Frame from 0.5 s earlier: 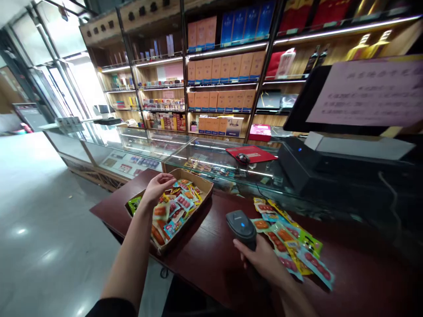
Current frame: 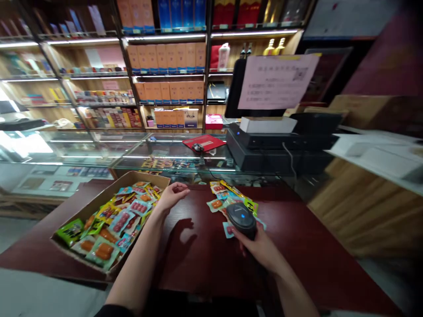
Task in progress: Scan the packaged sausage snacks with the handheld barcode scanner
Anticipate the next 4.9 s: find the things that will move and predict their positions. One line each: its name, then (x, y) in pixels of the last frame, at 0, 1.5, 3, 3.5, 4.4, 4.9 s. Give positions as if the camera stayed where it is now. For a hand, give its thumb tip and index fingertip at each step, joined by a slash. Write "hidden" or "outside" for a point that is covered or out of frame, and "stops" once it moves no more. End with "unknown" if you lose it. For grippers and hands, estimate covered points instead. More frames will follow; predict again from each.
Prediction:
handheld barcode scanner: (243, 223) (281, 239) (211, 215) (190, 215) (292, 243) (298, 244)
blue sausage packet: hidden (233, 195) (186, 190) (116, 189) (127, 193) (127, 193)
left hand: (192, 191)/(187, 188) (235, 196)/(230, 193) (184, 190)/(180, 188) (104, 188)/(102, 187) (235, 209)/(236, 207) (250, 224)/(239, 207)
right hand: (232, 230)/(237, 232) (269, 243)/(273, 249) (202, 226)/(209, 226) (181, 227)/(188, 227) (278, 248)/(281, 255) (286, 247)/(287, 253)

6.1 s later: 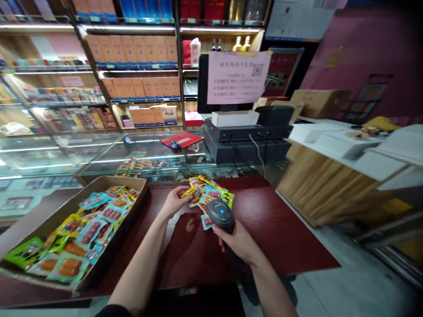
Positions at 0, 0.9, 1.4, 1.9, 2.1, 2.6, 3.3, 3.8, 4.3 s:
handheld barcode scanner: (221, 217) (178, 212) (175, 211) (164, 214) (183, 210) (236, 212) (242, 215) (209, 210) (169, 217)
yellow sausage packet: (190, 192) (163, 194) (143, 191) (108, 208) (92, 216) stops
green sausage packet: hidden (210, 201) (210, 201) (210, 201) (210, 201) (210, 201) (208, 197) (173, 195) (149, 193)
left hand: (194, 197)/(191, 191) (156, 195)/(153, 194) (134, 193)/(128, 193) (90, 199)/(85, 200) (133, 193)/(127, 193) (206, 201)/(205, 195) (207, 201)/(210, 194) (173, 195)/(170, 193) (147, 196)/(145, 191)
right hand: (212, 226)/(216, 229) (167, 222)/(175, 225) (164, 222)/(173, 224) (153, 227)/(163, 228) (173, 221)/(181, 222) (227, 218)/(231, 224) (232, 220)/(236, 225) (199, 219)/(205, 222) (160, 230)/(168, 229)

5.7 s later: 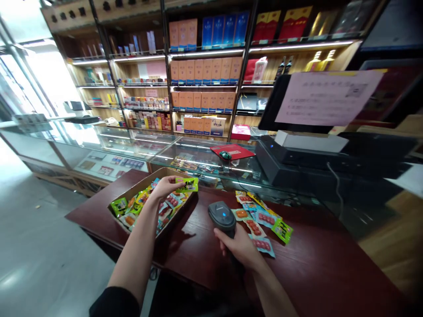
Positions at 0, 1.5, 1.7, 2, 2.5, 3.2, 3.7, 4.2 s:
handheld barcode scanner: (223, 220) (325, 263) (331, 267) (330, 268) (283, 241) (221, 215) (228, 218) (225, 217)
green sausage packet: (188, 184) (148, 210) stops
blue sausage packet: (263, 246) (263, 246) (268, 246) (270, 246) (237, 209) (202, 195) (207, 197) (200, 193)
left hand: (187, 184)/(185, 183) (274, 248)/(270, 240) (266, 260)/(263, 243) (262, 246)/(265, 246) (241, 209)/(238, 206) (202, 197)/(199, 194) (209, 199)/(206, 195) (201, 194)/(197, 192)
right hand: (213, 229)/(219, 232) (308, 261)/(309, 273) (315, 266)/(314, 276) (314, 267)/(312, 278) (271, 244)/(272, 252) (212, 222)/(217, 228) (218, 223)/(223, 230) (215, 223)/(220, 228)

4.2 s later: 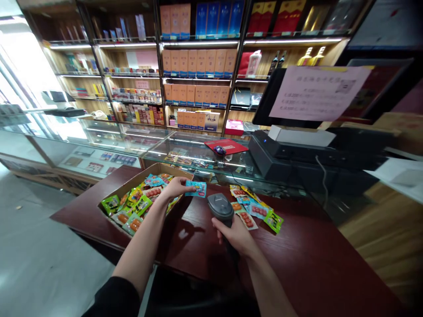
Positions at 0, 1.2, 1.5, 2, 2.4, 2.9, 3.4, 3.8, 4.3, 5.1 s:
handheld barcode scanner: (221, 211) (277, 228) (301, 240) (296, 242) (268, 230) (240, 217) (239, 216) (235, 216) (237, 216) (190, 206)
blue sausage packet: (196, 188) (141, 200) stops
yellow sausage packet: (247, 220) (247, 220) (251, 222) (236, 210) (225, 200) (213, 186) (215, 190) (214, 193) (214, 193) hidden
left hand: (196, 189)/(192, 187) (242, 213)/(241, 211) (256, 231)/(253, 216) (248, 220)/(251, 219) (230, 202)/(225, 199) (216, 188)/(209, 185) (220, 193)/(214, 189) (219, 197)/(213, 191) (219, 198)/(211, 191) (137, 176)/(133, 177)
right hand: (211, 218)/(216, 222) (265, 230)/(267, 238) (288, 241)/(290, 250) (285, 242)/(285, 251) (258, 234)/(261, 241) (231, 224)/(236, 228) (230, 223)/(235, 225) (227, 223)/(232, 226) (227, 223)/(232, 226) (180, 215)/(188, 218)

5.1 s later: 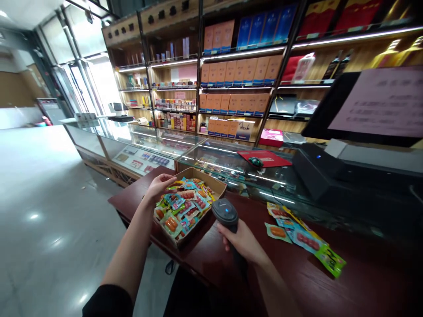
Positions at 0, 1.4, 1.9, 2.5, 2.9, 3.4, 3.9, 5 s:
handheld barcode scanner: (226, 217) (358, 284) (330, 270) (317, 245) (314, 236) (302, 241) (304, 243) (277, 228)
green sausage packet: (278, 232) hidden (270, 228) (281, 209) (282, 206) (277, 205) (278, 206) hidden
left hand: (178, 178)/(173, 179) (291, 246)/(286, 234) (275, 229)/(268, 223) (288, 214)/(278, 201) (284, 208)/(283, 200) (280, 205)/(275, 202) (281, 207)/(277, 203) (254, 205)/(250, 202)
right hand: (217, 224)/(223, 229) (338, 280)/(339, 291) (314, 271)/(316, 280) (301, 247)/(307, 257) (297, 239)/(303, 247) (287, 244)/(293, 256) (287, 244)/(292, 256) (262, 230)/(267, 239)

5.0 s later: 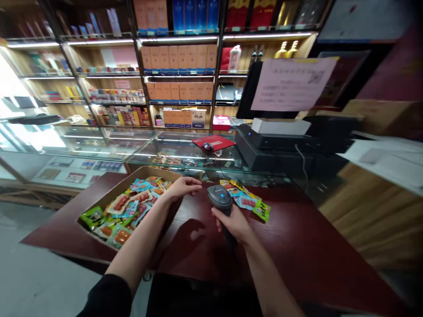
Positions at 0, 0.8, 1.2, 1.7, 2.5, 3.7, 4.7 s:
handheld barcode scanner: (221, 202) (312, 226) (310, 227) (265, 217) (217, 205) (198, 199) (266, 208)
long green sausage packet: (262, 210) (262, 210) (266, 215) (235, 195) (198, 187) (140, 181) (156, 186)
left hand: (203, 188)/(202, 185) (263, 208)/(258, 200) (265, 214)/(272, 211) (235, 195)/(230, 194) (200, 187)/(196, 184) (135, 172)/(133, 173) (241, 199)/(240, 197)
right hand: (210, 208)/(215, 214) (297, 226)/(296, 235) (296, 228)/(296, 237) (254, 221)/(256, 229) (207, 213)/(212, 218) (188, 206)/(194, 212) (255, 210)/(256, 219)

